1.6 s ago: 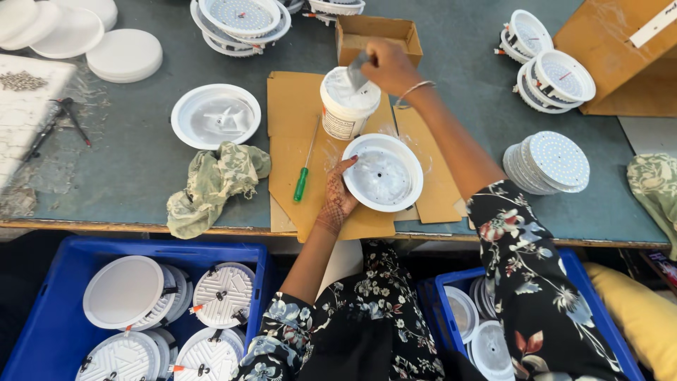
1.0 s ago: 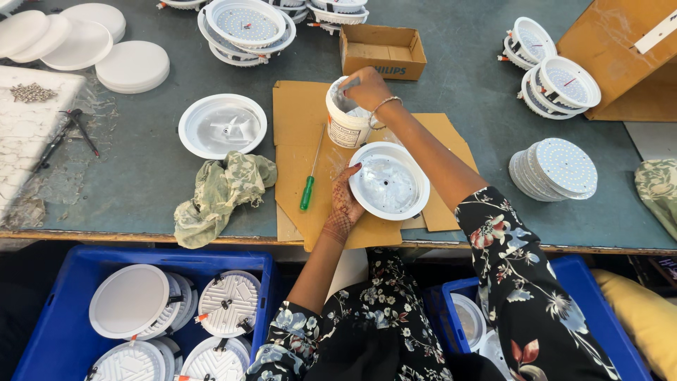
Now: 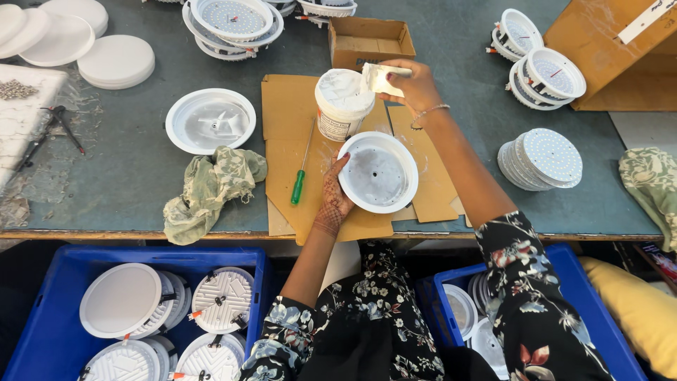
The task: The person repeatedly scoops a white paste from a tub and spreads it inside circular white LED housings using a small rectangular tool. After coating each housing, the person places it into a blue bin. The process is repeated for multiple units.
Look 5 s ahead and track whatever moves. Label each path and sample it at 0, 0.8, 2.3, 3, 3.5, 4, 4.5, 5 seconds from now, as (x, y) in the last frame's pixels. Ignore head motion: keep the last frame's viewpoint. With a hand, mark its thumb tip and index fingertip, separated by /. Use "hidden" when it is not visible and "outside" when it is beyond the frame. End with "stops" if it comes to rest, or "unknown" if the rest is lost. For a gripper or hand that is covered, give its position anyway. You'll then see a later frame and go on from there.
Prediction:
small rectangular metal scraper: (383, 78) (384, 158) (401, 221) (413, 224) (420, 204) (424, 187) (426, 222) (443, 181)
round white LED housing: (378, 173) (380, 165) (403, 185) (416, 189) (409, 192) stops
left hand: (347, 156)/(349, 144) (339, 147)/(359, 142) (390, 148)/(393, 143) (418, 167)/(409, 150) (407, 169)/(396, 149) (404, 171)/(393, 151) (410, 174)/(400, 155) (404, 177)/(394, 157)
right hand: (387, 74)/(380, 67) (392, 194)/(385, 168) (417, 232)/(398, 220) (411, 231)/(409, 216) (422, 206)/(415, 193) (425, 190)/(419, 174) (423, 225)/(422, 204) (440, 185)/(438, 174)

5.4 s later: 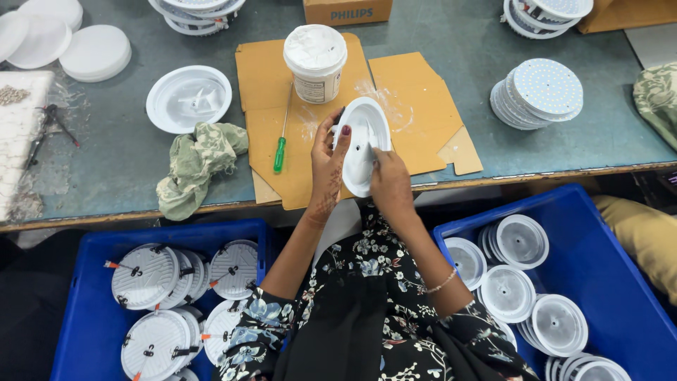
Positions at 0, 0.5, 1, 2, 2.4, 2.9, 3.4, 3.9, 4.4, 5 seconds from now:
small rectangular metal scraper: (373, 151) (367, 129) (381, 125) (411, 158) (544, 143) (614, 181) (580, 172) (575, 183) (326, 15) (311, 26)
round white LED housing: (362, 146) (369, 149) (372, 145) (410, 123) (402, 130) (396, 126) stops
flat round LED board: (548, 88) (548, 88) (548, 88) (548, 88) (548, 88) (548, 88) (551, 96) (501, 53) (310, 115) (306, 112)
left hand: (347, 129)/(342, 111) (352, 128)/(351, 111) (352, 116)/(361, 104) (384, 87)/(389, 86) (394, 94)/(374, 86) (576, 117)/(576, 46) (587, 127)/(599, 47) (497, 48)/(496, 29) (258, 118)/(300, 82) (255, 117)/(294, 85)
right hand: (378, 161)/(377, 149) (364, 134)/(366, 124) (377, 132)/(376, 117) (414, 165)/(411, 154) (547, 150)/(548, 142) (617, 188)/(618, 182) (582, 178)/(585, 173) (580, 187)/(581, 180) (326, 15)/(324, 1) (313, 30)/(309, 17)

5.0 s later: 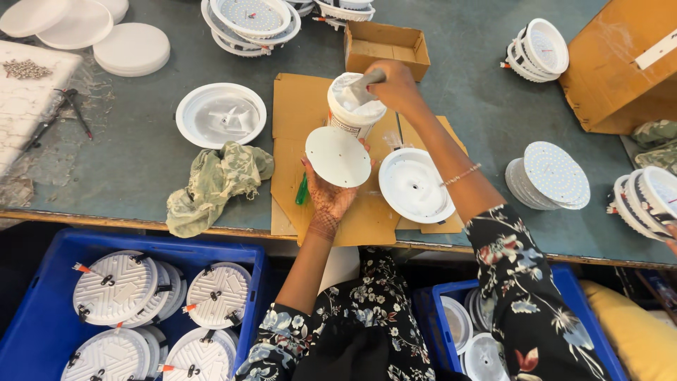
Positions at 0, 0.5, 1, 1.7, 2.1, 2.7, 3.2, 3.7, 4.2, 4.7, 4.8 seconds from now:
small rectangular metal scraper: (365, 85) (390, 80) (368, 98) (402, 87) (377, 118) (343, 167) (362, 147) (389, 157) (388, 151) (387, 173) (394, 162)
flat round LED board: (338, 157) (340, 157) (342, 156) (344, 157) (344, 157) (339, 159) (350, 165) (350, 161) (365, 167) stops
left hand: (299, 157)/(339, 134) (301, 159)/(341, 137) (305, 155)/(347, 135) (306, 155)/(348, 137) (307, 156)/(345, 139) (310, 157)/(349, 143) (330, 163)/(355, 151) (333, 166)/(355, 151) (370, 181)/(368, 140) (357, 170)/(362, 145) (348, 167)/(363, 150)
right hand: (367, 89)/(365, 76) (401, 85)/(396, 76) (373, 101)/(366, 90) (408, 91)/(408, 79) (384, 124)/(383, 109) (360, 187)/(345, 168) (374, 154)/(365, 135) (383, 162)/(383, 150) (383, 154)/(387, 151) (381, 175)/(381, 158) (385, 165)/(385, 149)

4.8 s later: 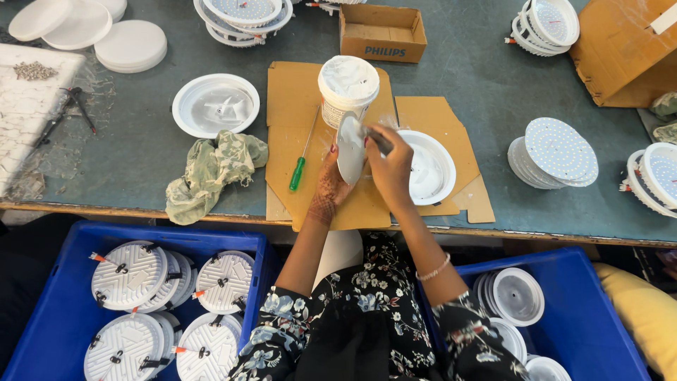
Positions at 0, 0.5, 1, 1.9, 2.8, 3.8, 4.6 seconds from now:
small rectangular metal scraper: (378, 139) (346, 164) (338, 154) (340, 169) (349, 154) (365, 120) (328, 176)
flat round LED board: (350, 148) (342, 147) (339, 145) (328, 144) (331, 143) (339, 144) (339, 145)
left hand: (332, 145)/(350, 129) (316, 138)/(351, 132) (308, 135)/(345, 127) (295, 143)/(330, 127) (305, 143)/(333, 125) (312, 141)/(339, 128) (303, 143)/(345, 129)
right hand: (368, 142)/(368, 126) (349, 169)/(340, 153) (344, 157)/(330, 144) (348, 175)/(340, 160) (349, 162)/(354, 157) (356, 127)/(359, 133) (342, 185)/(328, 159)

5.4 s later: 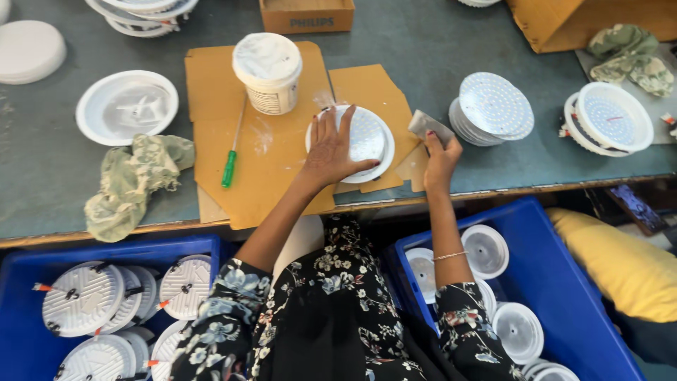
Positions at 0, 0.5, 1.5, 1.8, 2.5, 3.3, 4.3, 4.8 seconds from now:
small rectangular metal scraper: (428, 127) (431, 127) (427, 128) (428, 128) (489, 334) (500, 322) (277, 48) (250, 45)
round white LED housing: (352, 144) (355, 143) hidden hidden hidden hidden outside outside
flat round LED board: (355, 139) (367, 142) hidden hidden hidden hidden outside outside
round white LED housing: (481, 298) (481, 298) (481, 298) (481, 298) (481, 298) (488, 313) (309, 138) (310, 138)
left hand: (374, 162)/(349, 108) (335, 152)/(302, 123) outside (350, 122)/(357, 112) (265, 154)/(270, 152) (272, 158)/(276, 155) (268, 134)/(275, 118) (266, 128)/(273, 113)
right hand: (430, 132)/(432, 128) (433, 133)/(434, 128) (430, 133)/(428, 129) (435, 133)/(437, 127) (498, 326)/(498, 325) (502, 311)/(510, 312) (280, 49)/(283, 38) (242, 49)/(241, 43)

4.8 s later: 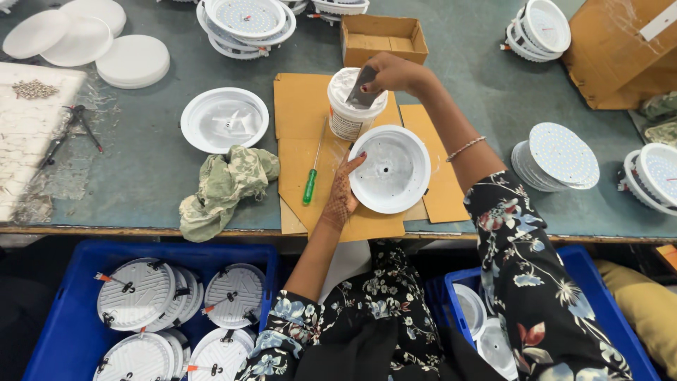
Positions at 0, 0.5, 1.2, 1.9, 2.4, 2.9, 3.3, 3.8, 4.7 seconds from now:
small rectangular metal scraper: (363, 88) (359, 85) (358, 78) (401, 96) (391, 159) (431, 175) (425, 173) (410, 203) (420, 207)
round white LED housing: (388, 169) (389, 169) (389, 168) (385, 172) (386, 172) (399, 182) (404, 192) (402, 185) (404, 186)
left hand: (363, 158)/(365, 144) (363, 157)/(366, 145) (362, 154)/(365, 142) (356, 155)/(360, 147) (356, 153)/(363, 146) (383, 167)/(386, 152) (409, 177)/(408, 160) (406, 158)/(408, 150) (411, 156)/(412, 150)
right hand: (358, 91)/(354, 85) (353, 91)/(349, 69) (351, 79)/(357, 62) (406, 99)/(404, 86) (396, 189)/(388, 165) (437, 180)/(436, 179) (425, 171)/(425, 167) (408, 204)/(402, 186) (424, 213)/(418, 197)

